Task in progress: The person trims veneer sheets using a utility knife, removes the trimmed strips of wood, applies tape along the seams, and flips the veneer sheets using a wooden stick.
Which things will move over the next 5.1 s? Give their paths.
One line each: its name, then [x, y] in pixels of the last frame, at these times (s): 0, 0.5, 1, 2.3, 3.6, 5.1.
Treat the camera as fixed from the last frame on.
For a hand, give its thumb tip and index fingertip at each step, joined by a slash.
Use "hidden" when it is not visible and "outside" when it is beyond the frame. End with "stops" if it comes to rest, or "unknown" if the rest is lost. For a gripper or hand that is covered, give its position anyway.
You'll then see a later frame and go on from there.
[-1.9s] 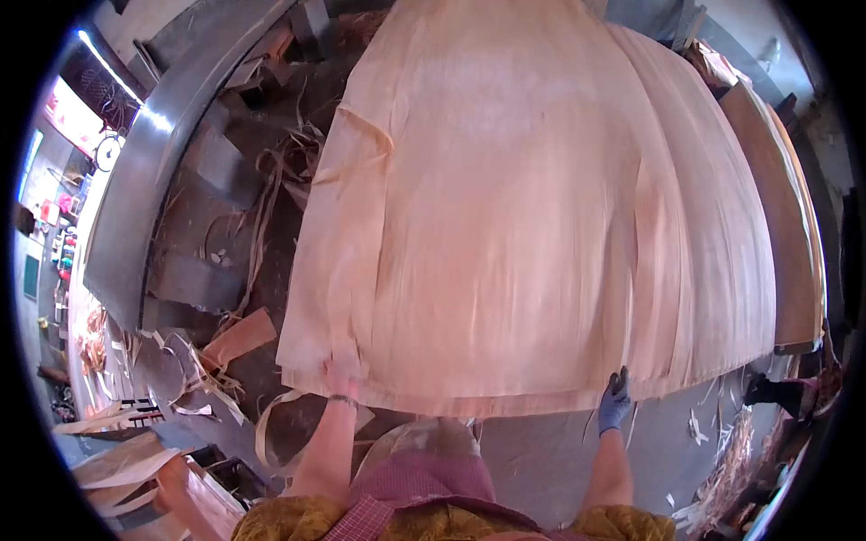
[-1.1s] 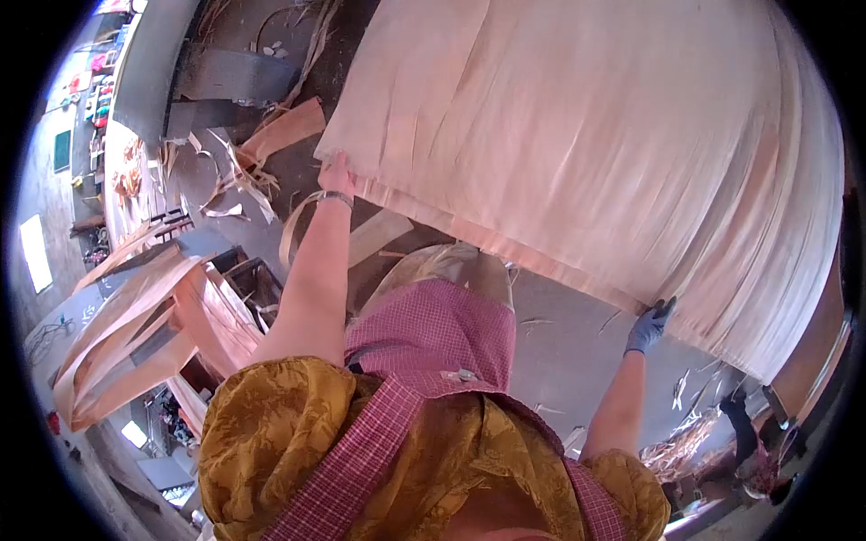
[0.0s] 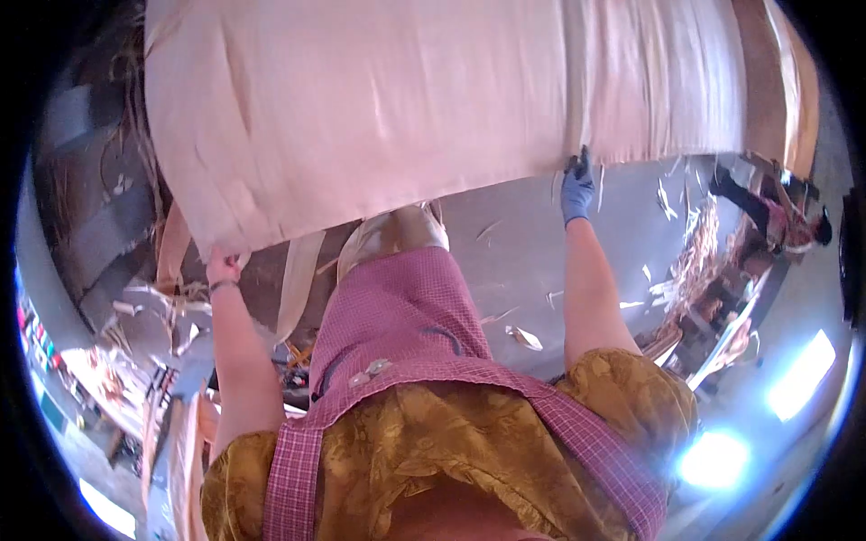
large pale veneer sheet: [419, 74] [452, 39] hidden hidden hidden hidden
long bamboo stick: hidden hidden [622, 196] outside outside outside
dark utility knife: [583, 157] [585, 159] [591, 210] [517, 65] stops
curled narrow veneer strip: outside outside outside outside [147, 4] [117, 156]
left hand: [213, 239]/[220, 238] [221, 241]/[210, 248] [407, 191]/[399, 147] [227, 29]/[222, 9] outside [115, 230]/[107, 232]
right hand: [573, 157]/[583, 147] [575, 167]/[591, 154] [593, 207]/[593, 219] [514, 56]/[517, 69] stops

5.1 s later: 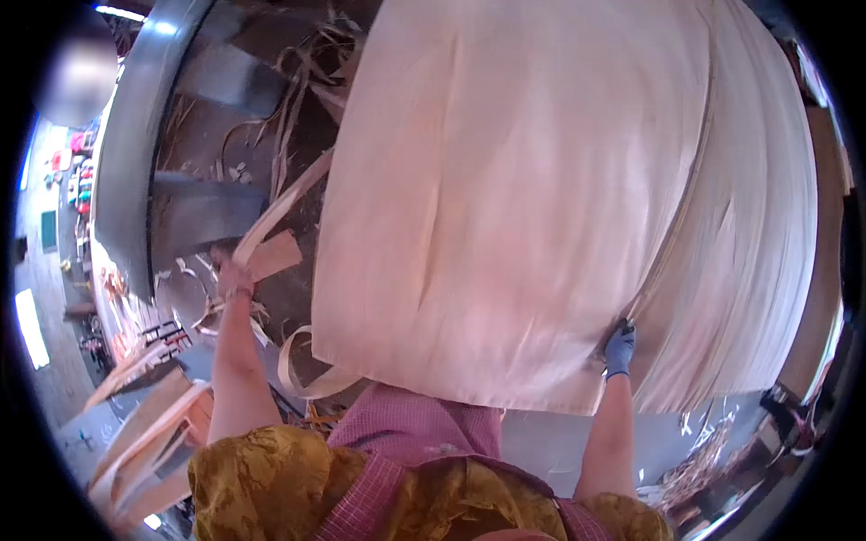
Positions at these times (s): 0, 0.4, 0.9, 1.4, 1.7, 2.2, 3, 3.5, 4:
long bamboo stick: [695, 169] [684, 168] [441, 143] [94, 178] [72, 208] [76, 184] [80, 162] [86, 151] [86, 146]
dark utility knife: [621, 327] [509, 331] [305, 317] [171, 291] [115, 267] [106, 238] [95, 199] [101, 223] [103, 225]
curled narrow veneer strip: [277, 210] [249, 433] [277, 439] [135, 373] [124, 347] [103, 318] [76, 205] [94, 218] [82, 161]
wide tapered veneer scrap: hidden hidden hidden [100, 170] [100, 170] [100, 170] [97, 168] [98, 182] [93, 149]
left hand: [243, 270]/[232, 261] [282, 469]/[281, 472] [290, 464]/[297, 469] [151, 383]/[152, 377] [138, 364]/[137, 361] [102, 316]/[103, 312] [88, 218]/[88, 209] [96, 226]/[97, 227] [92, 170]/[94, 166]
right hand: [622, 319]/[621, 325] [627, 334]/[621, 339] [456, 361]/[474, 364] [155, 269]/[163, 277] [108, 254]/[113, 260] [102, 234]/[105, 232] [94, 204]/[95, 199] [101, 225]/[102, 222] [102, 230]/[103, 226]

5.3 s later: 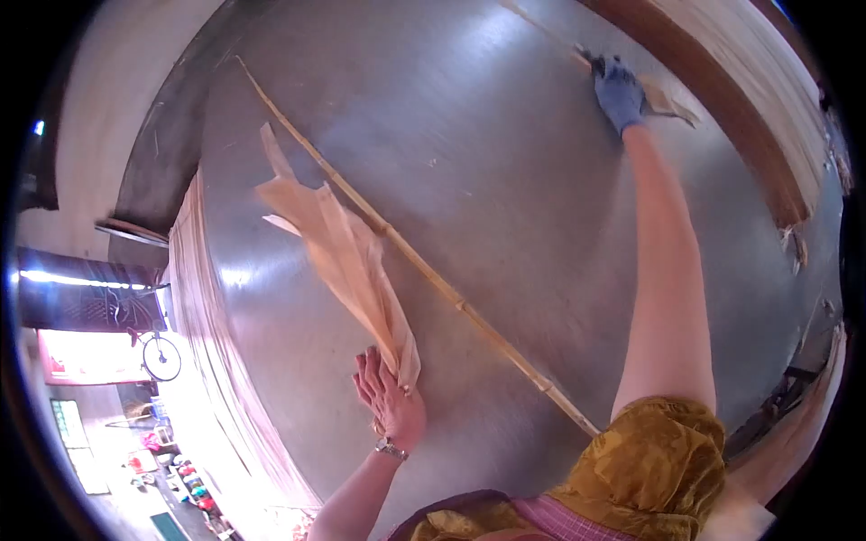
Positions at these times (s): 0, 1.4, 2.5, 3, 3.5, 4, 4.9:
long bamboo stick: [406, 250] [406, 250] [257, 360] [247, 408] [242, 433] [245, 455] [253, 454]
dark utility knife: [587, 58] outside [367, 540] [303, 524] [282, 526] [276, 531] [306, 493]
wide tapered veneer scrap: [345, 264] [291, 522] outside outside outside outside hidden
thin pointed veneer strip: [643, 84] [333, 496] outside outside outside hidden hidden
large wrinkled veneer sheet: [216, 365] [216, 365] [216, 365] [216, 365] [216, 365] [216, 365] [259, 463]
left hand: [403, 384]/[379, 354] outside outside outside outside [260, 538]/[256, 536] [282, 517]/[284, 518]
right hand: [600, 67]/[603, 62] outside outside/[376, 539] [297, 523]/[302, 521] [276, 524]/[279, 521] [274, 531]/[277, 528] [305, 496]/[308, 491]

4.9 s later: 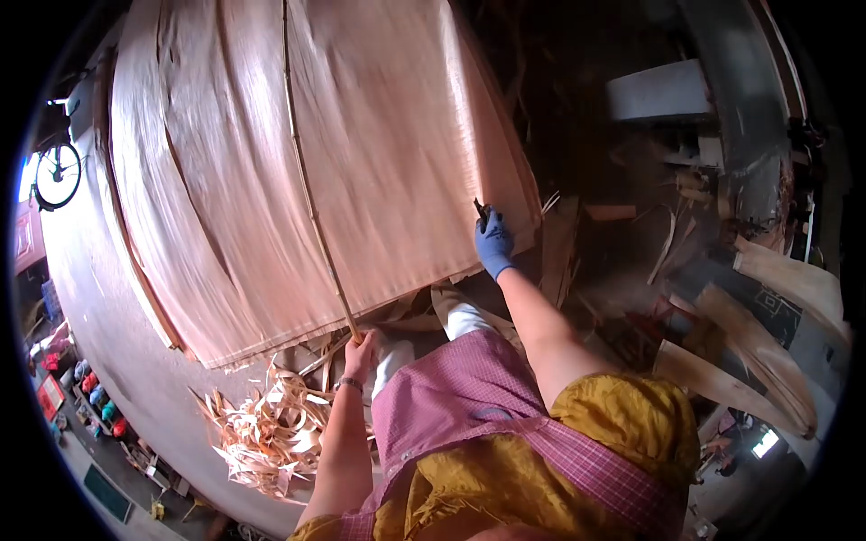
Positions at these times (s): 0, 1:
dark utility knife: [479, 211] [252, 309]
large wrinkled veneer sheet: [332, 169] [203, 195]
left hand: [373, 330]/[373, 336] [349, 336]/[356, 342]
right hand: [477, 219]/[487, 204] [255, 329]/[246, 297]

